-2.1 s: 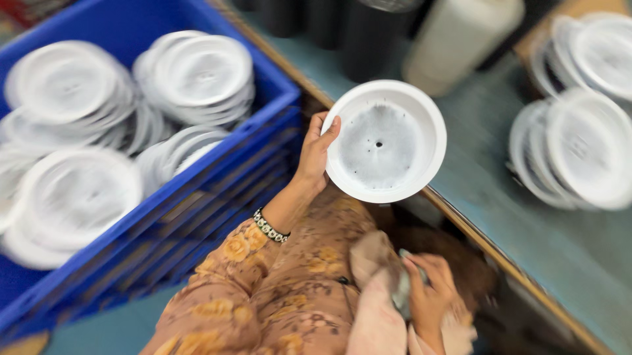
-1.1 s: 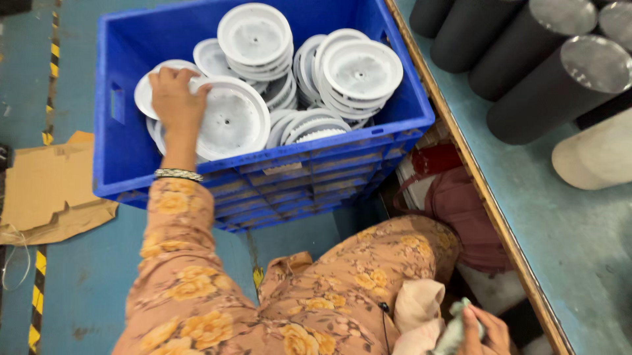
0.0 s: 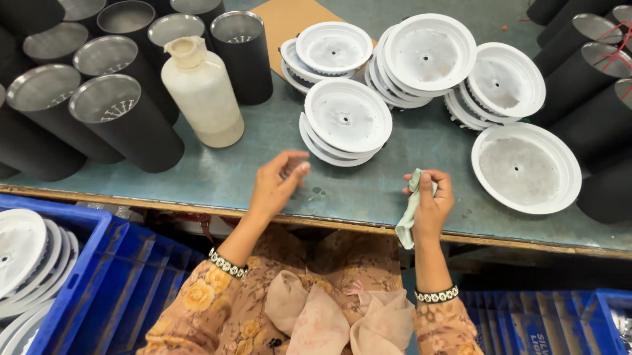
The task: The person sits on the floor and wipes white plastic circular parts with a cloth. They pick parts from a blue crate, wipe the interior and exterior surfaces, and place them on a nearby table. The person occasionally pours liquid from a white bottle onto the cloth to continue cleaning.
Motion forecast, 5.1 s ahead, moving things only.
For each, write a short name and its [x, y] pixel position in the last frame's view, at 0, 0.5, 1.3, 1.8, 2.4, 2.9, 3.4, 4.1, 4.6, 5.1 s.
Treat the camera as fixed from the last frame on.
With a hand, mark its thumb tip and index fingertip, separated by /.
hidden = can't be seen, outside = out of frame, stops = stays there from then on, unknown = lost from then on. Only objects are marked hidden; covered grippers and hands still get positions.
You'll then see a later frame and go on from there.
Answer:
white round plastic part: [348, 115] [337, 103] [307, 209] [321, 228] [318, 233] [315, 233] [320, 232] stops
light green cloth: [412, 207] [417, 197] [404, 199] [356, 175] [344, 256] [334, 220] [323, 183] [316, 181] [326, 179] [315, 179]
left hand: [308, 165]/[307, 155] [299, 102]/[294, 97] [283, 179]/[281, 167] [306, 192]/[305, 181] [307, 197]/[304, 186] stops
right hand: [423, 172]/[421, 172] [434, 170]/[436, 166] [408, 173]/[412, 168] [317, 188]/[297, 181] [352, 263]/[344, 255] [354, 211]/[342, 206] [332, 190]/[319, 185] [324, 188]/[310, 180] [333, 183]/[321, 176] [323, 184]/[312, 178]

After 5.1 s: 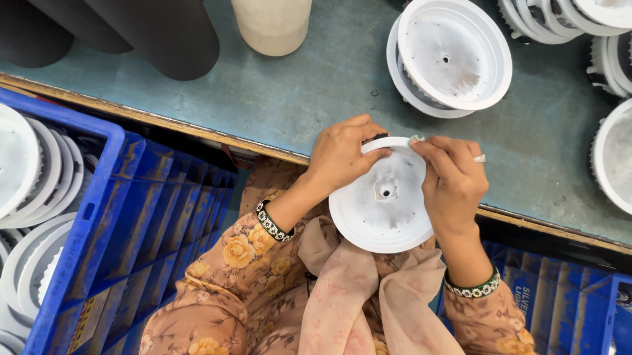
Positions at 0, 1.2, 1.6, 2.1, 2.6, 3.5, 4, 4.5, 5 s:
light green cloth: [418, 140] [383, 142] [414, 139] [414, 138] [416, 141] [414, 140] [424, 151] [419, 146] [422, 166]
right hand: [426, 149]/[416, 140] [395, 155]/[380, 149] [424, 149]/[413, 146] [425, 148]/[413, 145] [426, 149]/[412, 147] [425, 151]/[412, 146] [437, 158]/[419, 156] [432, 154]/[418, 150] [426, 162]/[427, 153]

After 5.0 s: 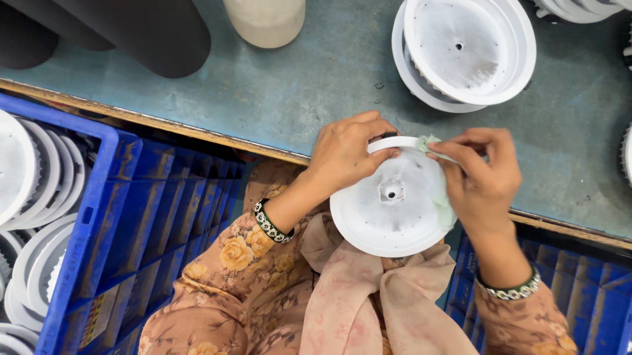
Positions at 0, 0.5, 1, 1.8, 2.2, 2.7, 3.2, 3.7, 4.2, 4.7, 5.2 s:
light green cloth: [434, 158] [414, 139] [432, 151] [406, 141] [391, 146] [414, 142] [452, 193] [435, 149] [413, 141] [420, 145] [428, 154]
right hand: [440, 153]/[440, 144] [426, 142]/[419, 136] [436, 137]/[430, 130] [419, 152]/[406, 145] [409, 152]/[396, 151] [420, 149]/[414, 148] [455, 151]/[451, 151] [444, 157]/[444, 151] [430, 143]/[421, 138] [418, 142]/[422, 140] [412, 150]/[424, 144]

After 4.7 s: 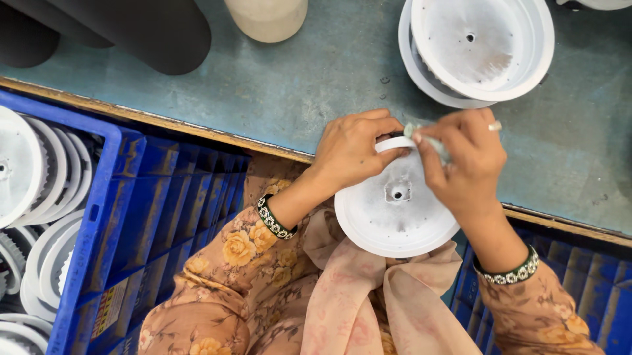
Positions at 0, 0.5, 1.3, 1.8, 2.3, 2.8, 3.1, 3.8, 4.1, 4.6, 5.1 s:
light green cloth: [425, 140] [434, 149] [437, 149] [442, 154] [456, 155] [464, 130] [407, 140] [428, 259] [457, 234] [375, 239] [362, 241]
right hand: [422, 136]/[427, 135] [417, 145]/[429, 139] [419, 142]/[433, 142] [423, 141]/[436, 142] [427, 135]/[437, 148] [449, 114]/[454, 125] [423, 135]/[420, 133] [428, 260]/[419, 258] [458, 240]/[454, 240] [378, 244]/[365, 239] [363, 247]/[353, 238]

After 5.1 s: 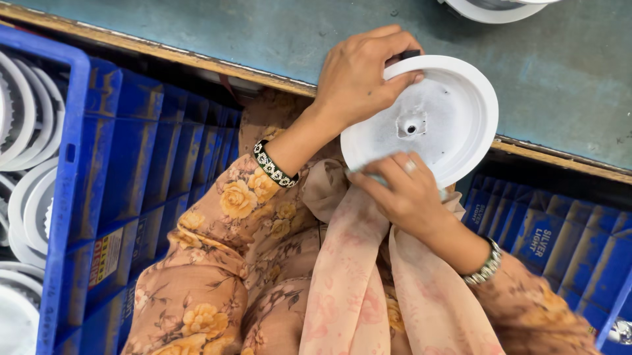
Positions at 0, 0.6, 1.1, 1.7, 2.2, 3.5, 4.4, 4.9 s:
light green cloth: [367, 176] [378, 186] [448, 201] [459, 66] [437, 214] hidden [537, 118] [385, 66]
left hand: [421, 73]/[414, 57] [422, 75]/[413, 59] [419, 78]/[413, 60] [421, 84]/[416, 66] [423, 80]/[416, 65] [417, 77]/[411, 58] [382, 145]/[373, 113] [378, 143]/[372, 121]
right hand: [369, 182]/[358, 172] [378, 195]/[362, 180] [432, 195]/[426, 193] [474, 75]/[473, 70] [427, 206]/[422, 204] [432, 67]/[438, 57] [542, 84]/[556, 72] [401, 72]/[392, 72]

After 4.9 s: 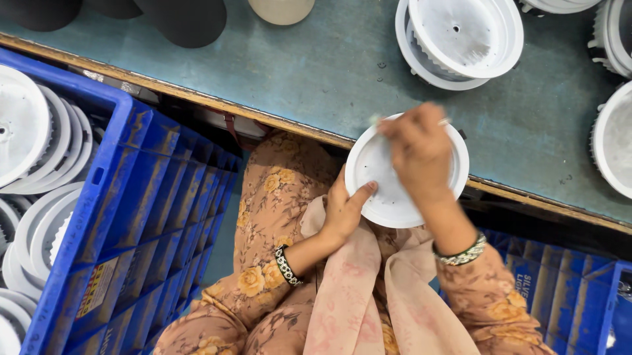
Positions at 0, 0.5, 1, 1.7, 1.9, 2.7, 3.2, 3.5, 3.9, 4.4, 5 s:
white round plastic part: [406, 170] [408, 172] [405, 175] [396, 173] [396, 178] [397, 178] [394, 175] [391, 172] [390, 173] [382, 170] [383, 171]
light green cloth: [379, 122] [448, 225] [464, 135] [521, 204] [485, 188] [473, 188] [458, 212] [464, 182] [457, 205] [438, 222] [453, 173]
left hand: [371, 186]/[366, 167] [374, 185]/[370, 163] [373, 186]/[369, 170] [365, 183]/[362, 164] [363, 182]/[361, 166] [365, 178]/[360, 158] [360, 175]/[357, 156] [359, 172]/[355, 154] [357, 173]/[355, 163] [350, 172]/[347, 156] [352, 171]/[350, 156]
right hand: [391, 127]/[385, 126] [457, 202]/[457, 196] [461, 129]/[470, 123] [547, 187]/[543, 188] [484, 180]/[491, 183] [466, 172]/[469, 164] [456, 191]/[460, 185] [458, 168]/[463, 162] [455, 188]/[459, 182] [436, 213]/[435, 208] [451, 182]/[465, 169]

